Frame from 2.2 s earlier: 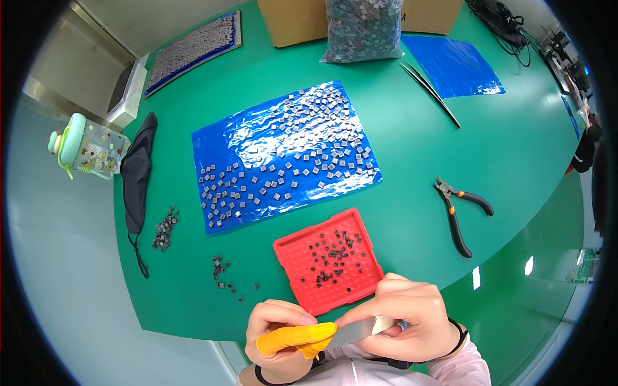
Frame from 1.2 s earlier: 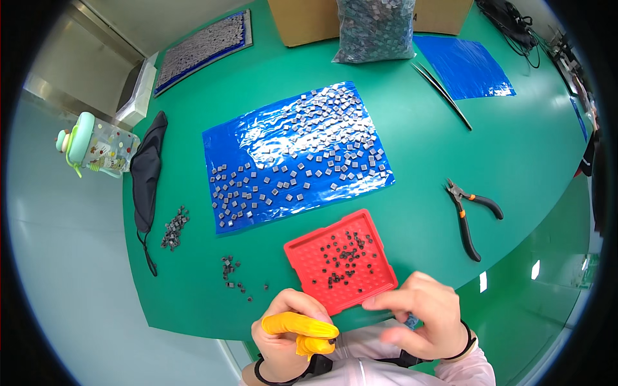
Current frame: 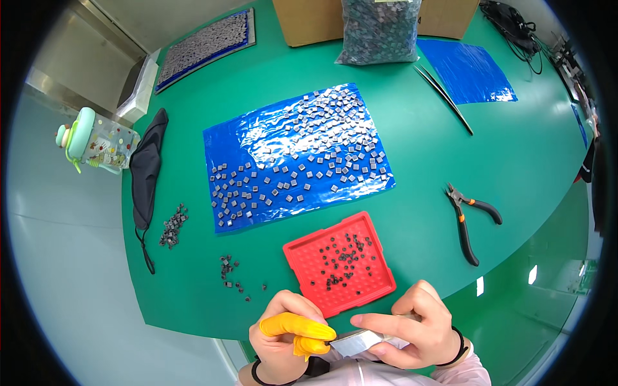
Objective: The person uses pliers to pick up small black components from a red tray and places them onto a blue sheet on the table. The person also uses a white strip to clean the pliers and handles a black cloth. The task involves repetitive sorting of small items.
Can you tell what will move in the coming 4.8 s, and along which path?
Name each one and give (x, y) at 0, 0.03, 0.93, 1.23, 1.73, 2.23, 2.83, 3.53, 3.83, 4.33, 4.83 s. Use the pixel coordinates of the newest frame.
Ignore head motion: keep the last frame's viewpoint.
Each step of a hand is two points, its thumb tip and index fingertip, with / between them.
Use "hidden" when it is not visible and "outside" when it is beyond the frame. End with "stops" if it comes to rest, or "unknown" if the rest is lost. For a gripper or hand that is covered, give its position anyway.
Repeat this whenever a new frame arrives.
flat silver blade: (357, 342) (357, 341) (398, 334) (391, 349) (406, 358) (412, 318) (427, 260) (420, 261) (419, 263) (419, 260) (434, 152)
small black component: (327, 344) (327, 343) (342, 344) (353, 343) (358, 337) (329, 341) hidden hidden hidden hidden hidden
left hand: (326, 342)/(321, 330) (325, 342)/(321, 329) (337, 341)/(334, 332) (354, 344)/(346, 332) (347, 337)/(351, 327) (328, 341)/(326, 328) (195, 231)/(184, 188) (162, 200)/(154, 152) (216, 163)/(222, 123) (223, 169)/(231, 138) (219, 198)/(219, 183)
right hand: (364, 350)/(357, 323) (364, 350)/(357, 323) (369, 356)/(377, 316) (353, 350)/(358, 326) (360, 337)/(364, 322) (385, 309)/(407, 298) (425, 266)/(437, 246) (423, 269)/(431, 248) (419, 269)/(427, 249) (416, 266)/(426, 246) (441, 165)/(445, 148)

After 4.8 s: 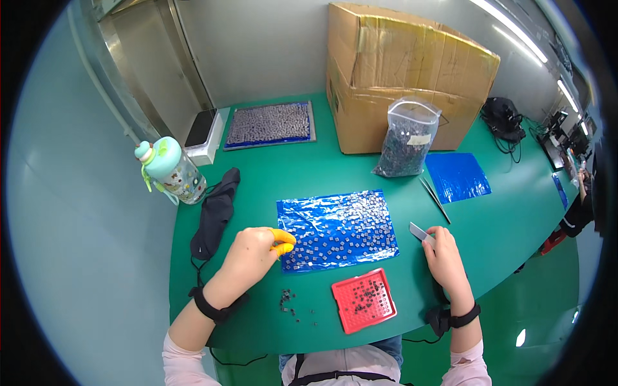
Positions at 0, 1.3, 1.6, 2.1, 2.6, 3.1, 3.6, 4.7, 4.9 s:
black and orange pliers: (439, 288) (444, 285) (404, 296) (391, 330) (390, 331) (393, 331) (390, 335) (365, 340) (368, 336)
small black component: hidden hidden hidden (343, 332) (352, 332) (357, 332) (353, 338) (323, 335) (327, 334)
left hand: (290, 250)/(290, 240) (276, 296)/(276, 288) (294, 315)/(295, 302) (338, 336)/(339, 315) (340, 332)/(338, 307) (339, 328)/(346, 317) (338, 345)/(348, 329) (325, 337)/(323, 329) (323, 339)/(323, 325)
right hand: (427, 244)/(431, 232) (437, 289)/(443, 275) (392, 303)/(397, 287) (373, 342)/(378, 312) (374, 338)/(381, 311) (377, 338)/(386, 312) (373, 342)/(379, 317) (353, 350)/(354, 321) (354, 343)/(362, 314)

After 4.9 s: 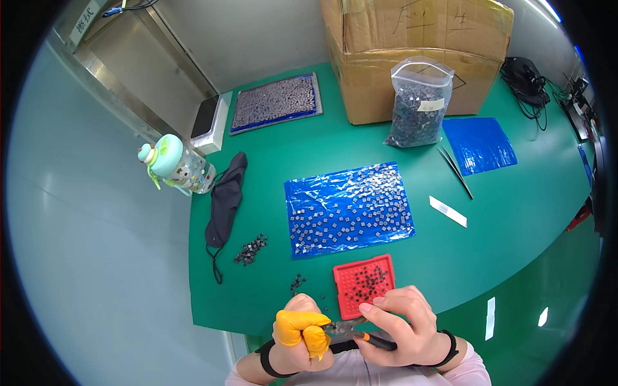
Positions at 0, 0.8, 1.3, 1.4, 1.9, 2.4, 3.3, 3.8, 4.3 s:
black and orange pliers: (369, 331) (384, 331) (383, 337) (383, 337) (382, 339) (389, 338) (390, 338) (407, 305) (402, 285)
small black component: (326, 327) (343, 329) (342, 338) (343, 339) (338, 343) (351, 343) (351, 341) (333, 338) hidden
left hand: (324, 331)/(320, 318) (341, 326)/(339, 313) (327, 342)/(328, 328) (329, 342)/(330, 327) (336, 352)/(340, 342) (343, 342)/(344, 327) (340, 332)/(336, 332) (333, 339)/(334, 325) (290, 220)/(290, 211)
right hand: (357, 335)/(361, 309) (367, 339)/(372, 310) (367, 341)/(369, 316) (368, 343)/(369, 316) (368, 341)/(373, 318) (374, 342)/(380, 319) (372, 343)/(379, 318) (399, 313)/(407, 287) (399, 296)/(404, 275)

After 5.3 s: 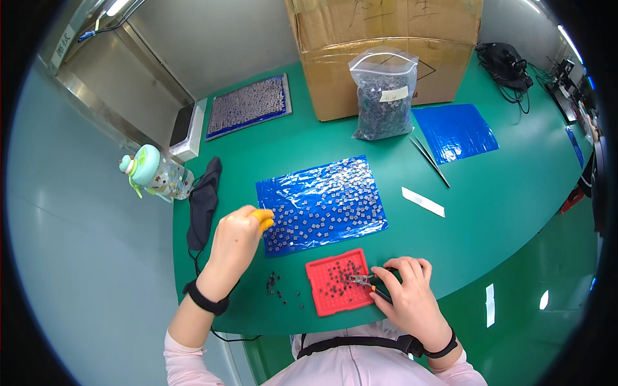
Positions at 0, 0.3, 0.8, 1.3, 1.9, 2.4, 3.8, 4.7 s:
black and orange pliers: (379, 284) (381, 284) (382, 282) (364, 302) (374, 322) (376, 325) (377, 331) (392, 286)
small black component: hidden hidden hidden (306, 294) (331, 323) (335, 326) (333, 334) (316, 322)
left hand: (266, 225)/(269, 217) (265, 270)/(271, 262) (267, 275)/(270, 270) (301, 302)/(302, 285) (318, 326)/(321, 303) (316, 321)/(325, 308) (326, 337)/(325, 318) (311, 330)/(317, 311)
right hand: (377, 295)/(379, 272) (382, 296)/(383, 271) (381, 295)/(383, 271) (357, 314)/(358, 286) (365, 327)/(368, 306) (368, 329)/(369, 309) (367, 334)/(369, 316) (386, 298)/(392, 275)

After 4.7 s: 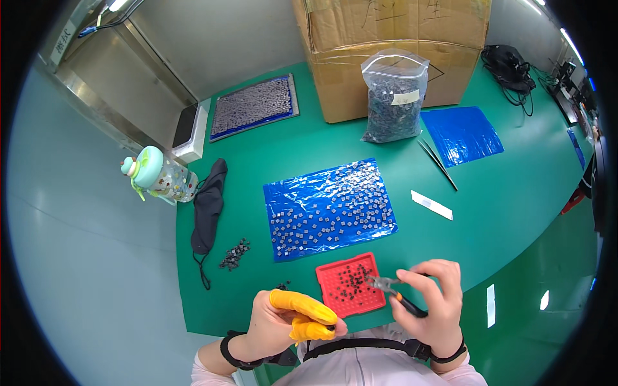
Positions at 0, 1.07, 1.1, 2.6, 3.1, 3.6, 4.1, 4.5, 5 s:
black and orange pliers: (403, 289) (387, 289) (386, 288) (381, 322) (386, 323) (368, 311) (385, 294) (384, 295) (371, 323)
small black component: hidden hidden hidden (340, 328) (344, 329) (319, 311) hidden hidden hidden
left hand: (326, 336)/(331, 316) (272, 209)/(275, 200) (271, 208)/(274, 200) (318, 323)/(326, 319) (333, 331)/(336, 313) (313, 315)/(315, 301) (276, 293)/(278, 284) (280, 297)/(281, 288) (321, 334)/(317, 318)
right hand: (396, 301)/(403, 278) (385, 299)/(388, 279) (385, 299)/(388, 278) (369, 331)/(372, 305) (372, 331)/(378, 306) (365, 320)/(362, 298) (379, 305)/(381, 281) (378, 306)/(380, 282) (360, 332)/(362, 306)

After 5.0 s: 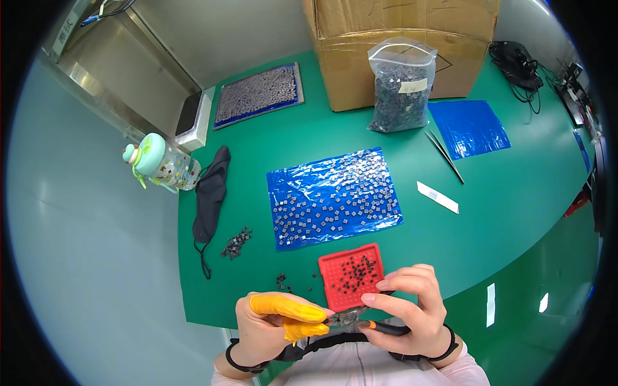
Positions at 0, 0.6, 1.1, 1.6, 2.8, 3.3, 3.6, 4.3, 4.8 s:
black and orange pliers: (375, 317) (384, 316) (382, 323) (379, 334) (383, 331) (381, 335) (390, 331) (383, 334) (387, 335)
small black component: (326, 321) (337, 318) (338, 326) (339, 339) (339, 335) (339, 343) (338, 343) (337, 341) (342, 341)
left hand: (323, 328)/(319, 311) (339, 323)/(334, 303) (326, 325)/(339, 316) (335, 340)/(330, 328) (337, 333)/(337, 319) (337, 344)/(337, 334) (327, 341)/(332, 324) (320, 344)/(328, 328) (327, 337)/(329, 329)
right hand: (363, 327)/(367, 299) (373, 325)/(376, 300) (370, 327)/(372, 308) (364, 341)/(361, 317) (369, 334)/(372, 316) (368, 340)/(372, 327) (374, 336)/(382, 318) (368, 338)/(372, 323) (371, 339)/(376, 321)

